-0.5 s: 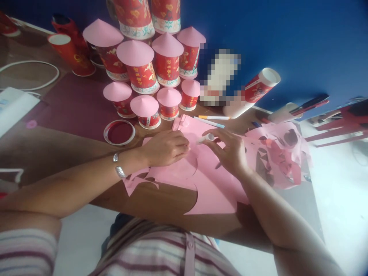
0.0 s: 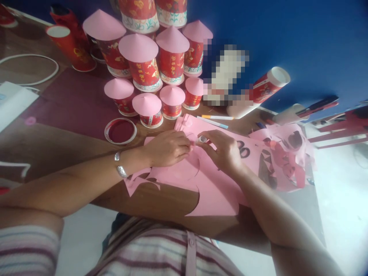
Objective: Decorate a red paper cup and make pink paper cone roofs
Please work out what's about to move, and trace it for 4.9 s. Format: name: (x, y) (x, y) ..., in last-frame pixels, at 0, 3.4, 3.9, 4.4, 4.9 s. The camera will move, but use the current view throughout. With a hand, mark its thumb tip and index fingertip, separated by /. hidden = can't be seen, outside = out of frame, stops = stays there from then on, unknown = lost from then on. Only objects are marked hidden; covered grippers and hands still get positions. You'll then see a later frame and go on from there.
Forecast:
small white glue tube: (202, 140) (203, 135) (210, 133) (226, 123) (222, 133)
left hand: (190, 153)/(189, 153) (191, 151)/(187, 154) (190, 152)/(187, 154) (190, 151)/(188, 153) (207, 150)/(205, 129)
right hand: (198, 141)/(198, 142) (201, 136)/(198, 136) (207, 135)/(204, 133) (222, 124)/(221, 122) (232, 132)/(228, 132)

